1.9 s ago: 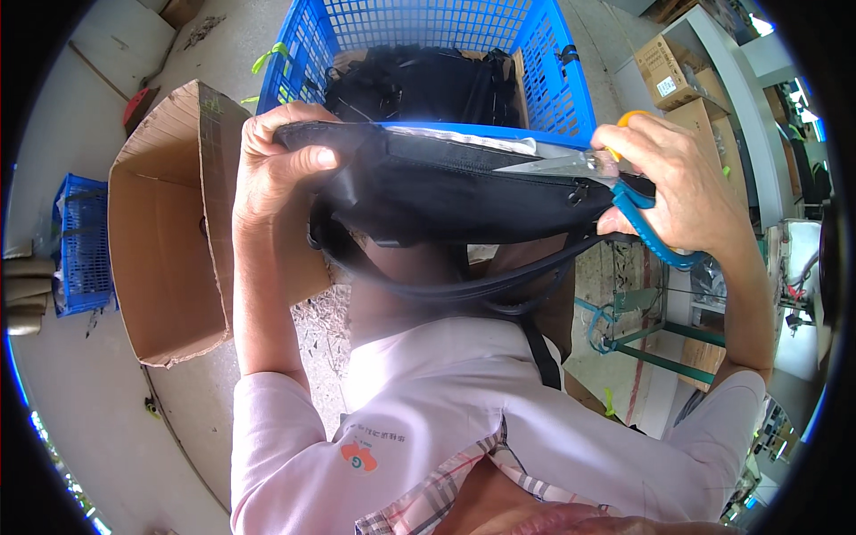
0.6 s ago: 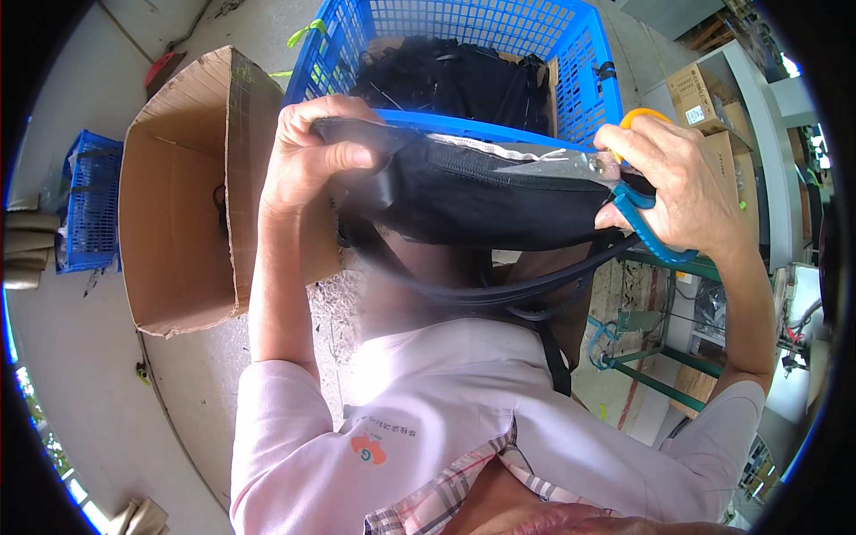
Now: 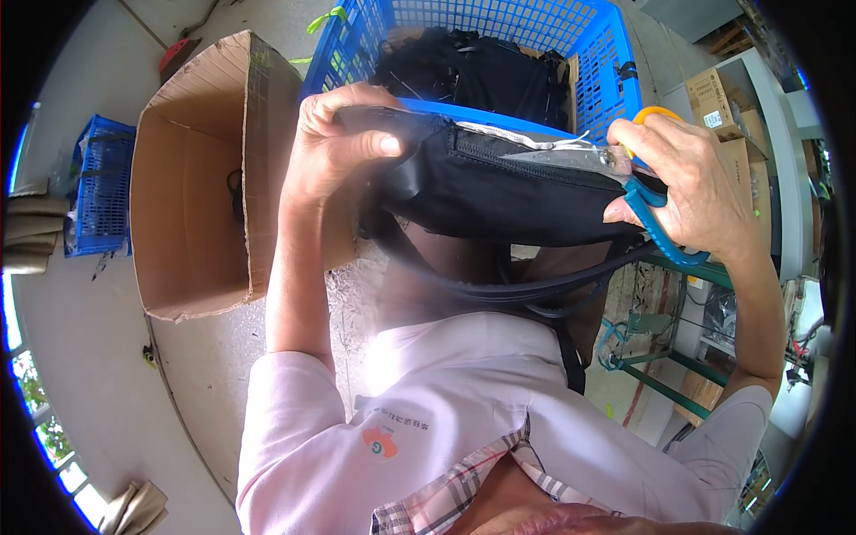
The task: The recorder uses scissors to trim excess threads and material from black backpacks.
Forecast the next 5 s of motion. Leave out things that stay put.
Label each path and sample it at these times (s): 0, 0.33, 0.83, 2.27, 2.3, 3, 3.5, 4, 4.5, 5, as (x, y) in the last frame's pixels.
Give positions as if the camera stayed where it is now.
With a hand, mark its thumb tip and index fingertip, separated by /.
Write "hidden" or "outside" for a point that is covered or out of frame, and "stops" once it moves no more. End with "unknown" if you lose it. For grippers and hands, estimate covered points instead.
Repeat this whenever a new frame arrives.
scissors with teal and orange handles: (618, 166) (614, 163) (610, 156) (675, 136) (682, 143) (702, 117) (726, 145) (635, 179) (627, 163) (613, 236)
black backpack: (495, 190) (497, 189) (499, 193) (502, 185) (496, 181) (521, 159) (458, 53) (438, 114) (66, 185) (222, 144)
left hand: (411, 153)/(403, 116) (405, 155)/(401, 116) (411, 167)/(410, 123) (371, 144)/(369, 119) (366, 142)/(363, 117) (582, 99)/(563, 77) (233, 45)/(250, 17) (289, 98)/(301, 81) unknown
right hand: (607, 215)/(628, 152) (607, 220)/(624, 151) (605, 209)/(617, 130) (652, 171)/(645, 122) (657, 177)/(651, 129) (676, 144)/(681, 84) (720, 165)/(681, 105) (594, 201)/(600, 147) (598, 162)/(605, 135) (598, 242)/(612, 220)

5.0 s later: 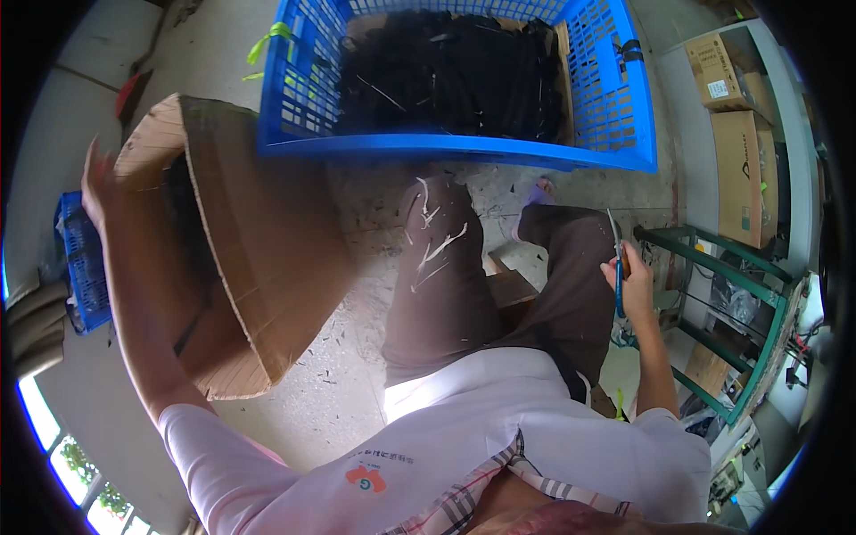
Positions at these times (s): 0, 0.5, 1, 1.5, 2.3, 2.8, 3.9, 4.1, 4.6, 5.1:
scissors with teal and orange handles: (619, 261) (610, 271) (604, 256) (769, 282) (700, 307) (690, 322) (672, 358) (673, 359) (678, 360) (703, 338)
black backpack: (448, 83) (467, 93) outside (711, 530) (582, 368) (595, 405) (570, 445) (576, 452) (572, 431) (583, 392)
left hand: (115, 155)/(105, 139) (438, 119)/(431, 123) outside unknown
right hand: (604, 268)/(619, 242) (599, 272)/(618, 250) (596, 260)/(614, 242) (727, 281)/(791, 245) (672, 328)/(691, 272) (653, 367)/(693, 291) (627, 394)/(675, 347) (624, 406)/(679, 342) (627, 399)/(672, 342) (658, 371)/(701, 309)

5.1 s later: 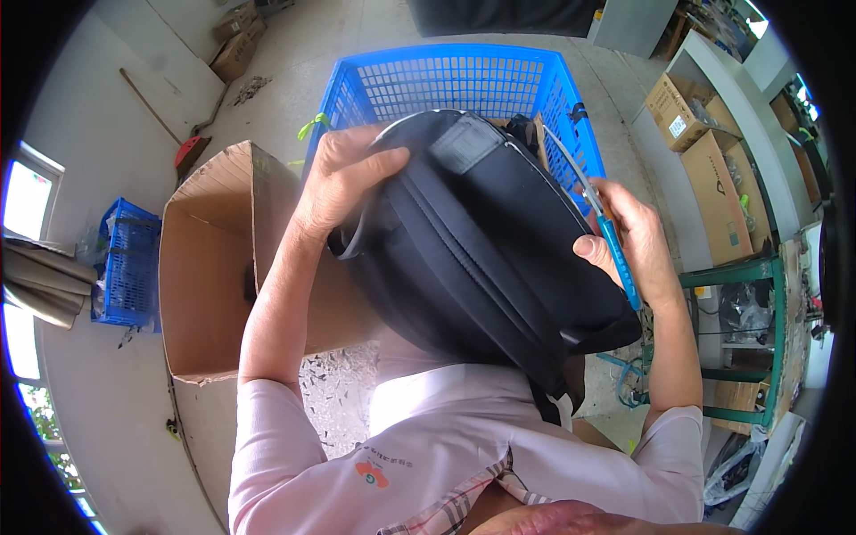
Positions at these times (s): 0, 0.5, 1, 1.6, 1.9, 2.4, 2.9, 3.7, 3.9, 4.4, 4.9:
scissors with teal and orange handles: (599, 211) (590, 188) (591, 179) (605, 180) (609, 180) (606, 135) (639, 213) (609, 192) (620, 182) (588, 177) (597, 249)
black backpack: (479, 247) (484, 247) (488, 252) (490, 250) (491, 248) (488, 236) (426, 147) (457, 260) (455, 257) (482, 264) (473, 254)
left hand: (405, 156)/(408, 149) (419, 158)/(419, 151) (433, 167)/(439, 157) (436, 173)/(444, 159) (445, 173)/(444, 163) (324, 184)/(355, 149) (314, 110)/(318, 89) (449, 211)/(441, 181) (440, 207)/(434, 184) (498, 168)/(481, 164) (449, 138)/(440, 138)
right hand: (566, 250)/(587, 194) (566, 249)/(591, 174) (571, 241)/(602, 179) (590, 229)/(612, 181) (594, 224)/(614, 178) (571, 178)/(566, 127) (603, 226)/(603, 189) (594, 245)/(617, 185) (603, 244)/(617, 181) (551, 229)/(551, 177) (567, 296)/(590, 231)

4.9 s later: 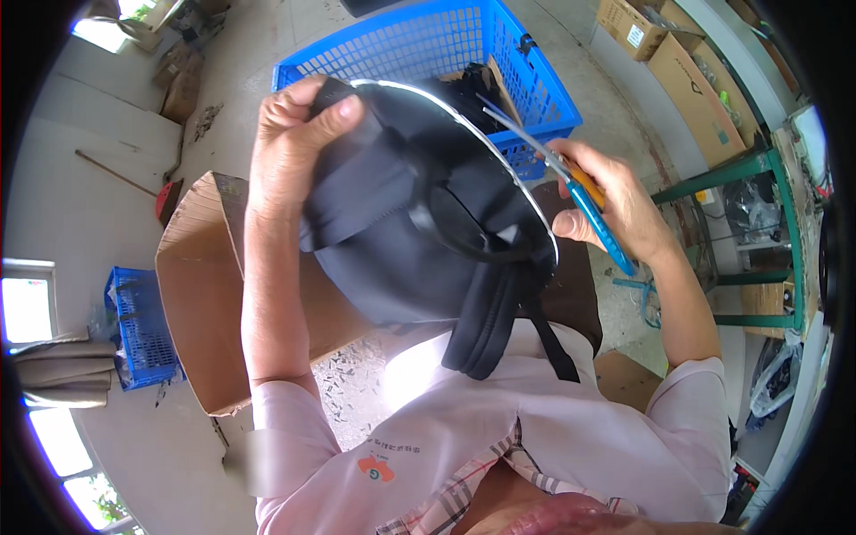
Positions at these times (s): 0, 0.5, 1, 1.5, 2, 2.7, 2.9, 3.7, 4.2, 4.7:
scissors with teal and orange handles: (564, 174) (544, 172) (579, 193) (547, 199) (527, 182) (519, 172) (520, 178) (511, 163) (525, 151) (532, 143)
left hand: (363, 105)/(356, 108) (381, 113)/(373, 114) (308, 106)/(303, 113) (336, 110)/(329, 107) (340, 117)/(334, 92) (344, 122)/(340, 110) (343, 121)/(338, 111) (363, 123)/(358, 120) (379, 126)/(373, 124) (394, 130)/(386, 128)
right hand: (543, 232)/(553, 157) (527, 238)/(539, 158) (550, 232)/(564, 175) (522, 251)/(541, 177) (507, 254)/(528, 174) (500, 245)/(523, 169) (501, 243)/(525, 176) (490, 222)/(514, 157) (510, 209)/(531, 146) (522, 203)/(534, 141)

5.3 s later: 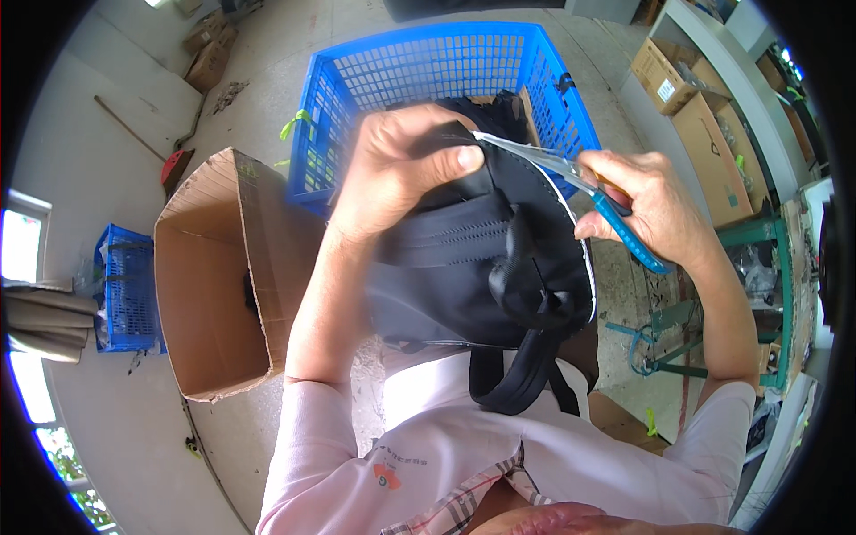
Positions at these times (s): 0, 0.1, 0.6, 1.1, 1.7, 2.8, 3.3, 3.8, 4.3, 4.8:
scissors with teal and orange handles: (591, 187) (590, 177) (584, 147) (592, 257) (580, 263) (621, 190) (616, 178) (610, 179) (621, 184) (631, 186)
black backpack: (479, 247) (483, 241) (504, 247) (481, 250) (473, 247) (487, 251) (483, 251) (485, 260) (490, 264) (493, 266)
left hand: (483, 154)/(473, 140) (480, 152)/(473, 130) (500, 154)/(495, 135) (433, 145)/(427, 120) (426, 144)/(420, 120) (495, 182)/(482, 159) (494, 185)/(483, 162) (501, 197)/(490, 170) (513, 213)/(486, 155) (522, 220)/(495, 140)
right hand: (575, 235)/(592, 184) (574, 229)/(592, 178) (559, 200)/(552, 151) (566, 305)/(587, 228) (550, 301)/(577, 247) (605, 244)/(622, 168) (607, 223)/(623, 171) (602, 228)/(616, 170) (620, 243)/(628, 177) (629, 244)/(634, 174)

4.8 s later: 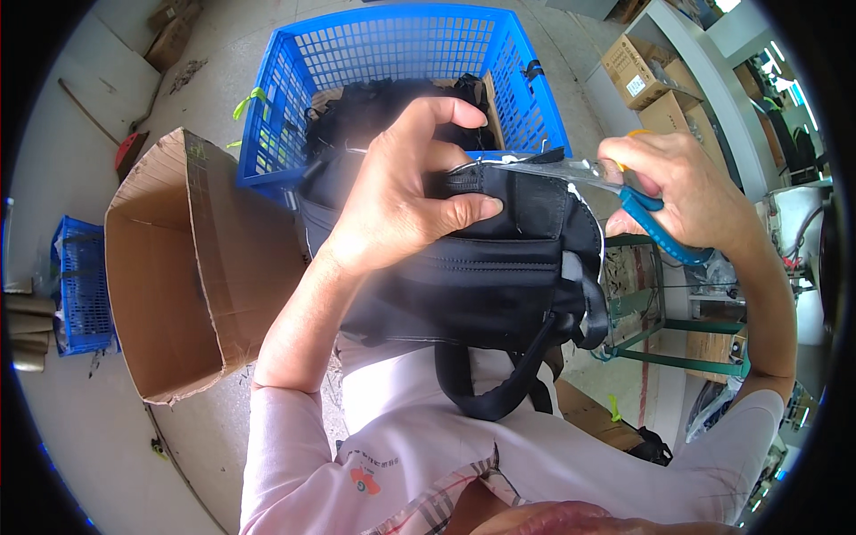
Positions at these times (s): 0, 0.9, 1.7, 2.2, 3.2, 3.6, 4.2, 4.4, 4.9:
scissors with teal and orange handles: (613, 182) (575, 159) (634, 204) (594, 180) (549, 180) (544, 179) (510, 184) (493, 184) (470, 188)
black backpack: (461, 261) (468, 264) (438, 259) (440, 257) (422, 260) (421, 255) (407, 262) (403, 266) (399, 265)
left hand: (495, 211)/(469, 124) (498, 211)/(485, 128) (289, 210)/(285, 185) (284, 223)/(277, 194) (282, 238)/(275, 206) (288, 239)/(279, 206) (302, 244)/(291, 213) (303, 247)/(291, 216) (303, 255)/(292, 222)
right hand: (607, 241)/(616, 170) (549, 216)/(537, 154) (601, 243)/(597, 187) (602, 258)/(594, 167) (555, 241)/(559, 178) (550, 238)/(552, 173) (518, 242)/(516, 177) (502, 243)/(497, 178) (479, 239)/(476, 178)

